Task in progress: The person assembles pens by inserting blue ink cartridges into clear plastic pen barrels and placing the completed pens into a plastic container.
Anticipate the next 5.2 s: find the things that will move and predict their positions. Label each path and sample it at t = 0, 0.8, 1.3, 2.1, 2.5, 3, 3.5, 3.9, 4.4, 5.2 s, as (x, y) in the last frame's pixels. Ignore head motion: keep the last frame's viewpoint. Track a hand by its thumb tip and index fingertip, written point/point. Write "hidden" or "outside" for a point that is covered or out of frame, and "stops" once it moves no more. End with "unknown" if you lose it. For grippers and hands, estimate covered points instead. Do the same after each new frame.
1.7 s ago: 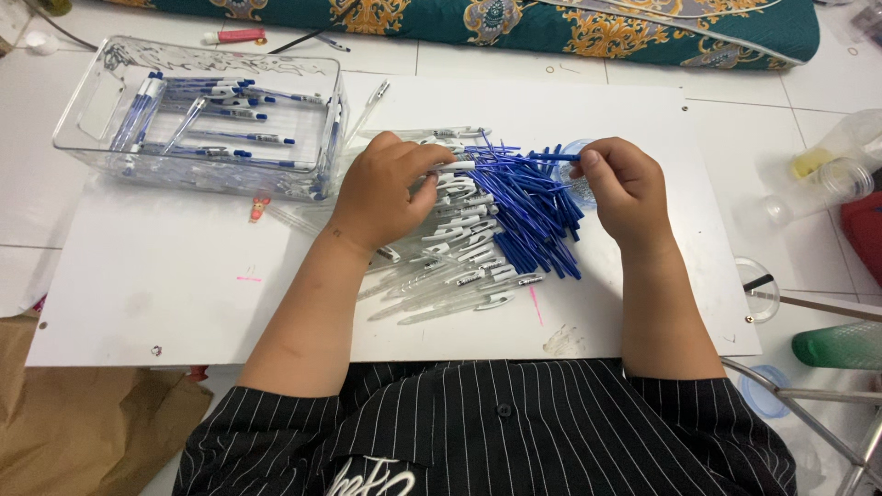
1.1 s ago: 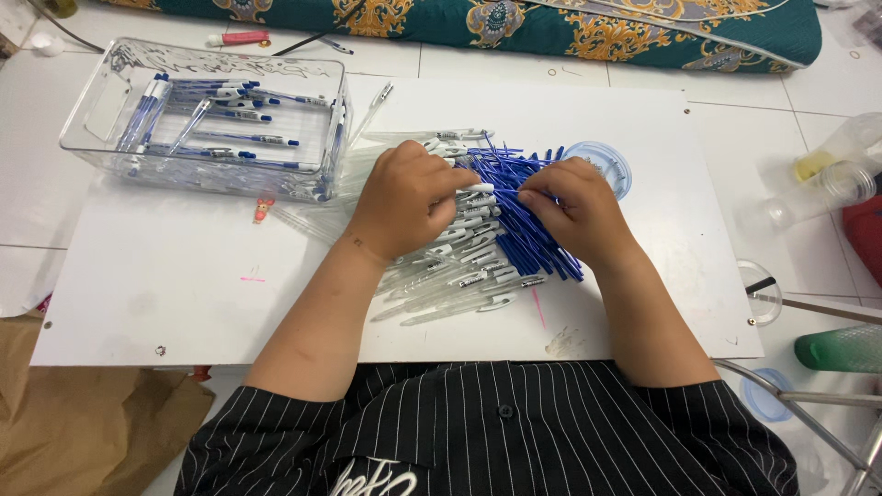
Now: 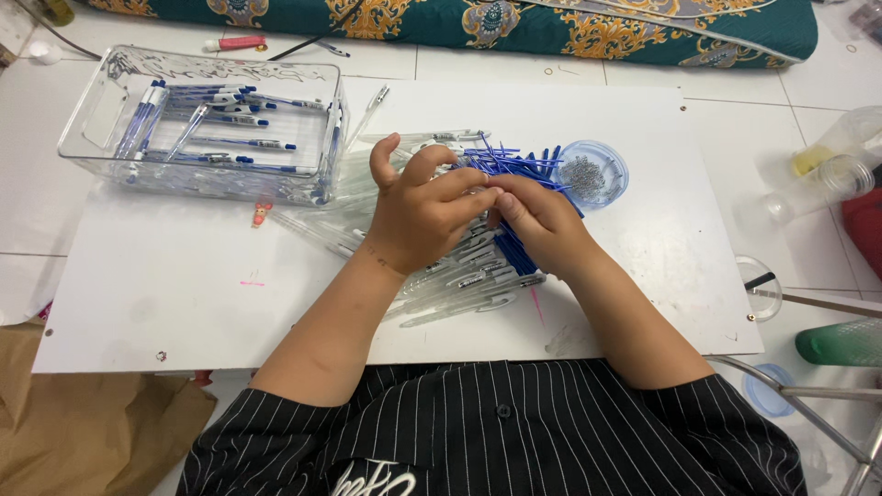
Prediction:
clear pen with white clip: (471, 189) (455, 185) (459, 189) (419, 169) hidden hidden hidden hidden hidden hidden
clear pen with white clip: (252, 142) (252, 142) (252, 142) (252, 142) (252, 142) (270, 157) (259, 114) (465, 156) (481, 192) (475, 194)
left hand: (475, 186)/(489, 199) (433, 187)/(454, 182) (443, 197)/(452, 187) (422, 172)/(430, 161) (252, 100)/(246, 75) (260, 155)/(266, 144) (249, 120)/(255, 110) (443, 161)/(471, 145) (470, 201)/(487, 180) (458, 192)/(483, 185)
right hand: (500, 194)/(481, 183) (551, 187)/(547, 173) (538, 265)/(516, 247) (532, 264)/(525, 249) (610, 177)/(608, 177) (608, 186)/(607, 173) (618, 177)/(616, 167) (551, 176)/(545, 148) (530, 180)/(524, 174) (537, 175)/(537, 200)

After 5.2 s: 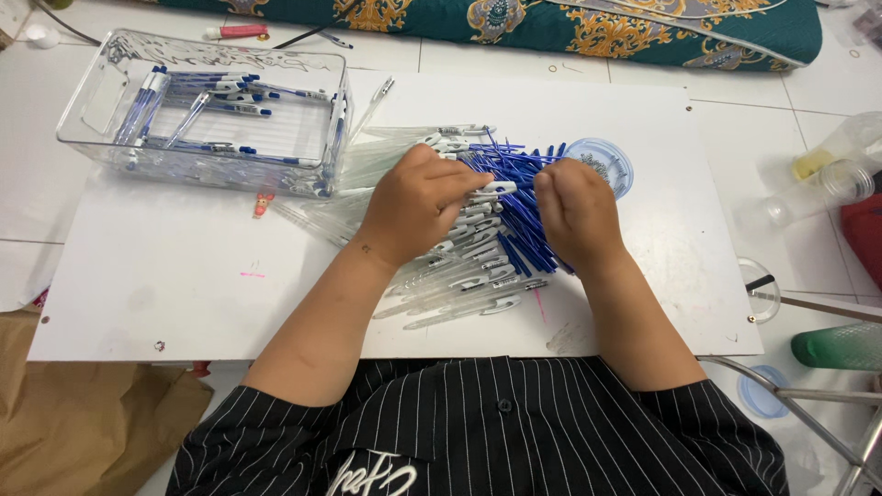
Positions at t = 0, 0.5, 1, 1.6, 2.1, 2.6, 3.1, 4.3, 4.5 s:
clear pen with white clip: (485, 187) (482, 185) (484, 192) (485, 186) (487, 190) (489, 189) (493, 194) (490, 182) (517, 180)
left hand: (464, 186)/(490, 180) (461, 183)/(483, 176) (466, 187)/(485, 184) (466, 182)/(488, 177) (464, 184)/(490, 179) (466, 184)/(491, 175) (471, 186)/(496, 178) (465, 178)/(490, 170) (498, 161)/(522, 170)
right hand: (545, 171)/(543, 196) (537, 170)/(535, 187) (540, 172)/(536, 207) (520, 179)/(520, 179) (538, 168)/(535, 210) (531, 173)/(530, 173) (541, 173)/(525, 204) (522, 180)/(517, 176) (538, 169)/(505, 183)

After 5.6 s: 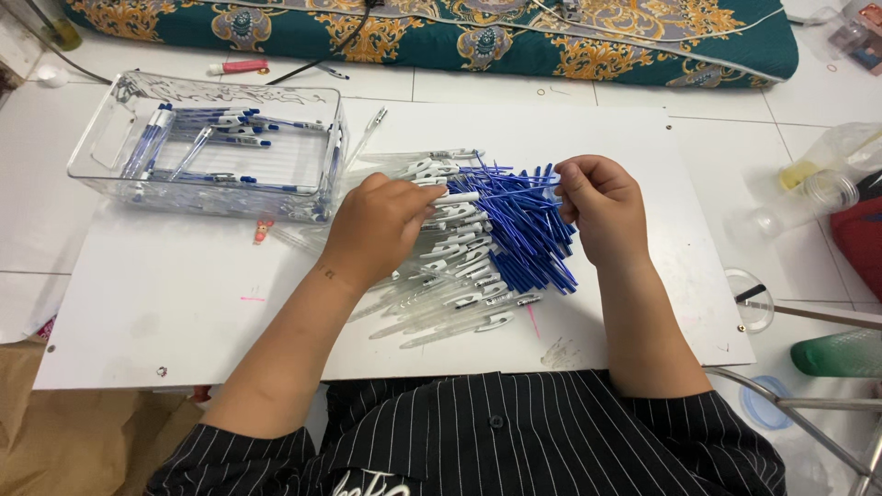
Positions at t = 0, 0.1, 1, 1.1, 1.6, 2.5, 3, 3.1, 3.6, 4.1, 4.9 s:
clear pen with white clip: (446, 200) (439, 194) (502, 193) (496, 182) (437, 219) hidden hidden hidden hidden hidden hidden
clear pen with white clip: hidden hidden hidden hidden hidden hidden (291, 151) (317, 156) (484, 188) (481, 196) (484, 208)
left hand: (429, 209)/(439, 195) (424, 204)/(437, 188) (485, 177)/(501, 187) (472, 176)/(490, 178) (423, 224)/(438, 206) (242, 161)/(285, 136) (272, 159)/(275, 153) (267, 143)/(270, 140) (461, 198)/(486, 181) (469, 202)/(477, 194) (465, 196)/(476, 182)
right hand: (566, 168)/(557, 169) (567, 167)/(559, 169) (545, 180)/(515, 195) (539, 182)/(525, 199) (584, 185)/(588, 164) (589, 181)/(586, 171) (582, 181)/(579, 171) (582, 172)/(582, 164) (537, 183)/(528, 169) (532, 187)/(525, 208) (530, 207)/(526, 222)

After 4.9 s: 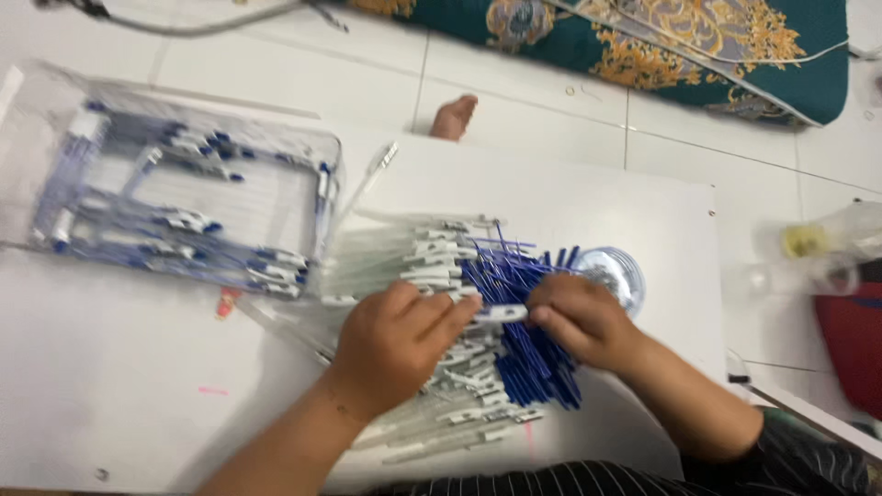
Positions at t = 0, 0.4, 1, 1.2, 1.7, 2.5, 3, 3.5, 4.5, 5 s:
clear pen with white clip: (481, 316) (484, 306) (475, 322) (481, 322) (485, 346) (494, 356) (488, 342) (483, 336) (470, 327) (461, 313)
blue pen plunger: hidden (535, 304) (523, 329) (529, 328) (540, 349) hidden hidden hidden (563, 324) (543, 285)
left hand: (460, 310)/(475, 297) (463, 297)/(480, 289) (447, 317)/(468, 303) (453, 316)/(473, 306) (459, 332)/(477, 325) (490, 357)/(485, 343) (481, 342)/(482, 335) (480, 343)/(486, 323) (460, 327)/(456, 333) (452, 312)/(454, 303)
right hand: (537, 314)/(529, 321) (540, 303)/(531, 303) (524, 333)/(521, 321) (529, 333)/(522, 320) (537, 353)/(538, 337) (568, 345)/(559, 369) (555, 325)/(555, 382) (550, 325)/(536, 343) (613, 313)/(596, 333) (564, 297)/(567, 293)

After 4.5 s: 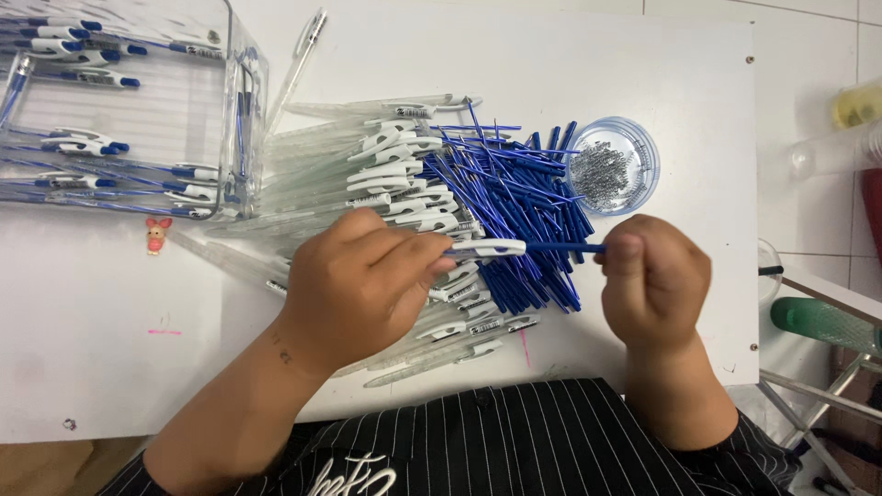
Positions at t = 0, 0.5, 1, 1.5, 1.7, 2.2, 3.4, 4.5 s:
clear pen with white clip: (458, 251) (446, 232) (469, 254) (473, 255) (466, 243) (438, 227) (444, 295) (423, 225)
blue pen plunger: (568, 248) (546, 204) hidden hidden hidden hidden hidden hidden
thin blue ink refill: hidden hidden hidden hidden (524, 247) (596, 231) (586, 210) hidden
left hand: (444, 249)/(440, 257) (435, 231)/(437, 219) (452, 249)/(470, 245) (457, 251)/(472, 256) (438, 244)/(463, 238) (410, 214)/(424, 214) (446, 247)/(432, 249) (457, 251)/(436, 198)
right hand: (629, 233)/(605, 259) (570, 218)/(575, 213) (552, 252)/(522, 240) (530, 258)/(522, 257) (555, 245)/(543, 251) (705, 235)/(689, 237) (636, 220)/(622, 233) (625, 182)/(628, 176)

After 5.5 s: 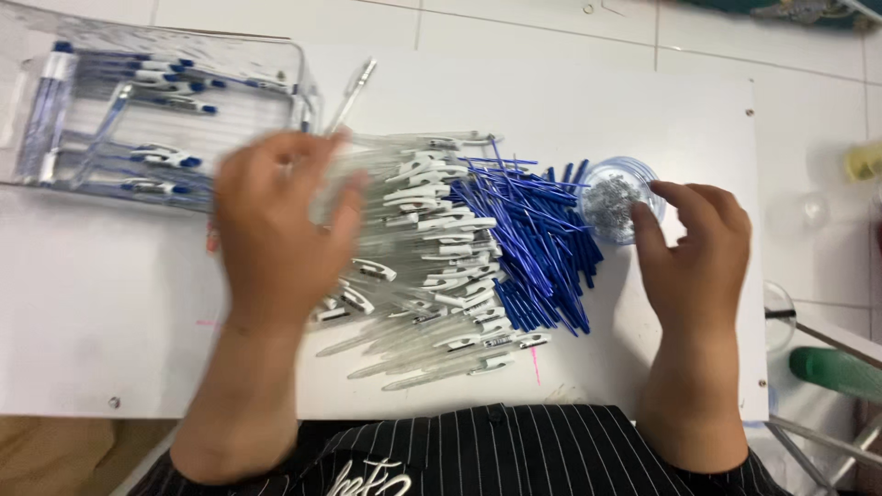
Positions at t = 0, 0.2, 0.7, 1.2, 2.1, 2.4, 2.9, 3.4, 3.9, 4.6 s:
clear pen with white clip: (163, 99) (169, 95) (182, 85) (193, 77) (521, 302) (516, 287) (508, 290) (507, 287) (499, 267) (501, 266)
blue pen plunger: hidden hidden hidden hidden hidden hidden hidden (584, 291) (578, 269) (566, 269)
left hand: (361, 172)/(342, 132) (214, 120)/(222, 82) (167, 127)/(220, 105) (186, 78)/(196, 71) (535, 319)/(541, 285) (518, 296)/(508, 278) (513, 297)/(504, 282) (510, 289)/(504, 274) (495, 274)/(503, 247) (493, 277)/(506, 250)
right hand: (638, 209)/(650, 187) (635, 213)/(644, 196) (617, 220)/(616, 206) (609, 218)/(617, 203) (551, 310)/(545, 297) (575, 295)/(570, 280) (571, 298)/(563, 292) (628, 284)/(599, 305) (598, 271)/(594, 246) (595, 262)/(575, 264)

